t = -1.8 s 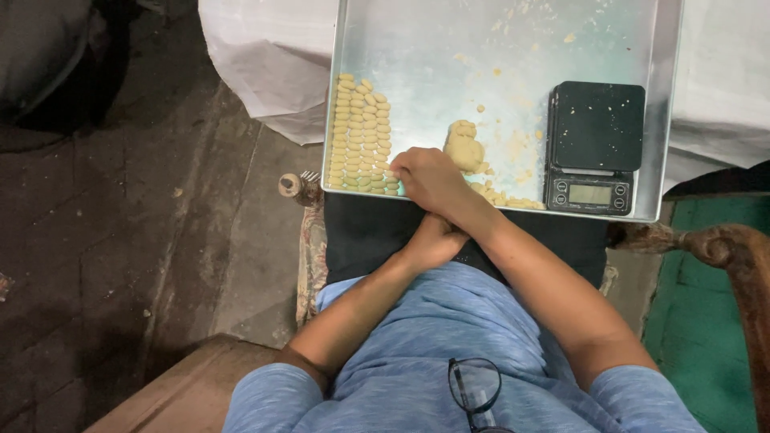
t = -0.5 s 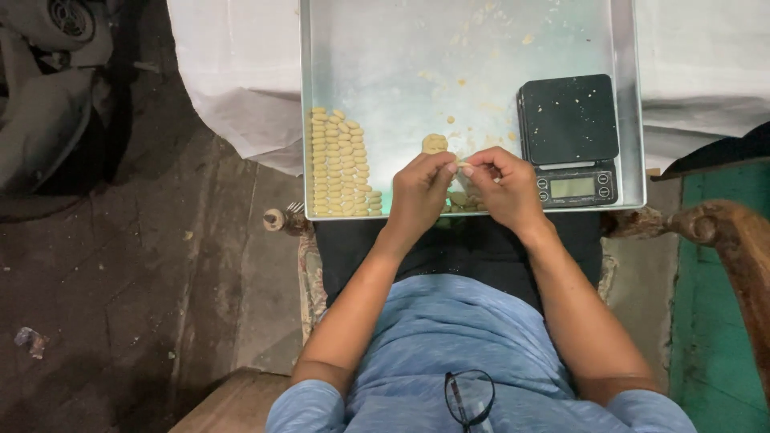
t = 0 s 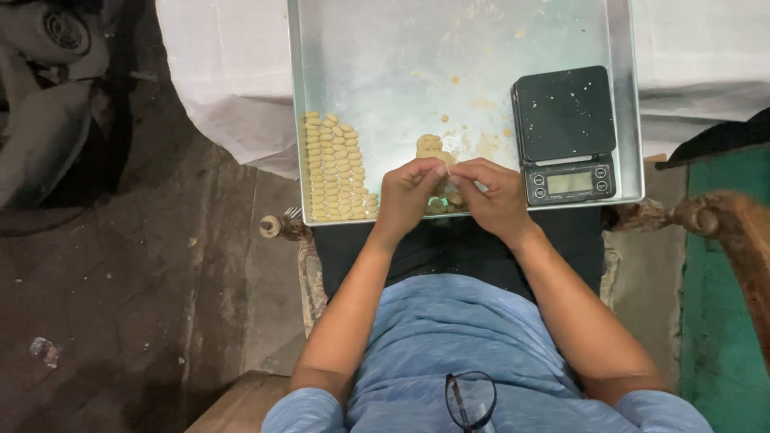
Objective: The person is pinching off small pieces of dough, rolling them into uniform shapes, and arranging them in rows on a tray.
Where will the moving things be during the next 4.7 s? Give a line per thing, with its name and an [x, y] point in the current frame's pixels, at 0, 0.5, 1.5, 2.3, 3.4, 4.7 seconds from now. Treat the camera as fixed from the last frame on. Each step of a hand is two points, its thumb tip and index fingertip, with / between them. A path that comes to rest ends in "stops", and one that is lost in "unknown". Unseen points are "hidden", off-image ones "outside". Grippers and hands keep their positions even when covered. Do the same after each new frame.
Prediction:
small piece of dough: [448, 172] [453, 169] [452, 167] [451, 193] [448, 181] [449, 181]
left hand: [445, 170]/[447, 165] [449, 173]/[451, 166] [450, 172]/[452, 161] [451, 185]/[451, 191] [453, 180]/[456, 177] [451, 181]/[454, 180]
right hand: [449, 175]/[447, 170] [453, 173]/[454, 172] [453, 172]/[452, 169] [446, 191]/[448, 179] [452, 178]/[446, 172] [456, 179]/[452, 177]

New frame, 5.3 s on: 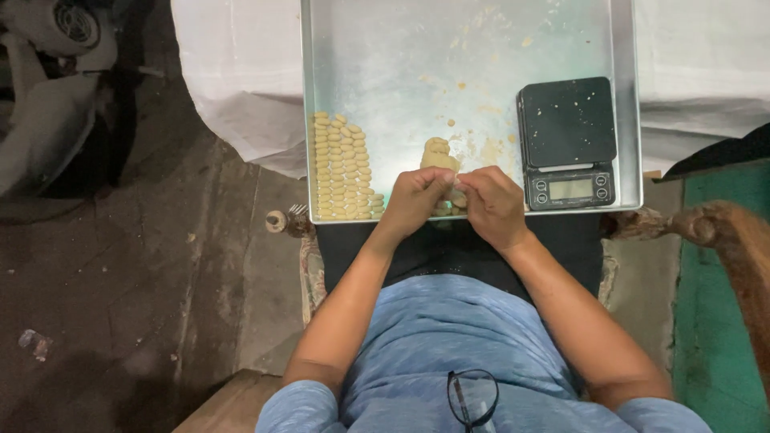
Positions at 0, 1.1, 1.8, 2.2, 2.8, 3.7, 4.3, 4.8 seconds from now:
left hand: [455, 174]/[458, 180] [454, 176]/[458, 184] [459, 178]/[462, 182] [457, 178]/[456, 172] [466, 190]/[460, 184] [460, 183]/[460, 181] [457, 185]/[457, 177] [450, 174]/[453, 171]

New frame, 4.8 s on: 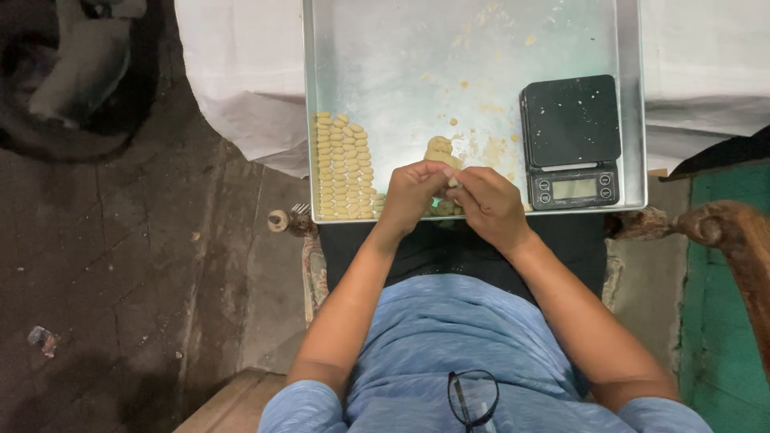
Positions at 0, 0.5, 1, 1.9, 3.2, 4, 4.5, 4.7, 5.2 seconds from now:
left hand: [451, 174]/[455, 171] [457, 182]/[459, 176] [463, 180]/[463, 177] [454, 178]/[460, 178] [468, 179]/[469, 180] [460, 179]/[462, 179] [459, 181]/[469, 174] [461, 179]/[470, 172] [458, 178]/[463, 188]
right hand: [451, 185]/[453, 175] [456, 183]/[458, 178] [463, 175]/[463, 177] [455, 187]/[456, 176] [463, 179]/[460, 179] [458, 183]/[458, 178] [455, 187]/[458, 176] [457, 183]/[458, 177] [451, 188]/[454, 177]

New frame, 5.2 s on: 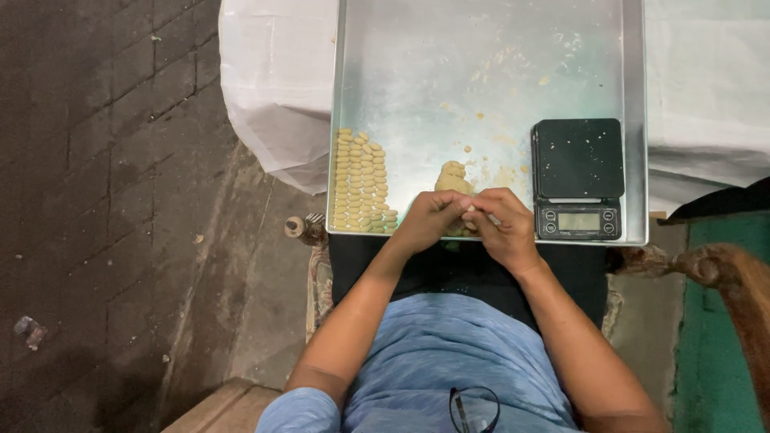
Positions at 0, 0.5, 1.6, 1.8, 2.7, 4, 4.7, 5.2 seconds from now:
left hand: [471, 202]/[475, 212] [469, 202]/[473, 207] [474, 204]/[473, 197] [473, 203]/[475, 204] [469, 207]/[473, 199] [478, 203]/[479, 200] [474, 207]/[470, 183] [475, 213]/[471, 184]

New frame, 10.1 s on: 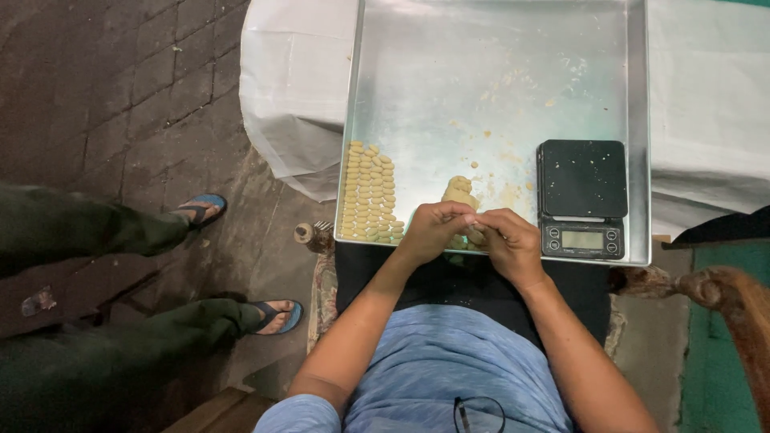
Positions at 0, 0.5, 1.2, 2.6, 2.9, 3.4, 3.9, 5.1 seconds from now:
left hand: [477, 217]/[478, 210] [480, 222]/[481, 209] [477, 219]/[482, 224] [465, 265]/[469, 191] [465, 263]/[472, 191] [450, 241]/[462, 185] [435, 226]/[452, 181] [486, 222]/[485, 207]
right hand: [477, 223]/[474, 219] [472, 223]/[474, 211] [474, 225]/[475, 221] [493, 228]/[498, 171] [463, 246]/[499, 182] [460, 245]/[484, 191] [495, 203]/[508, 159] [477, 228]/[482, 214]

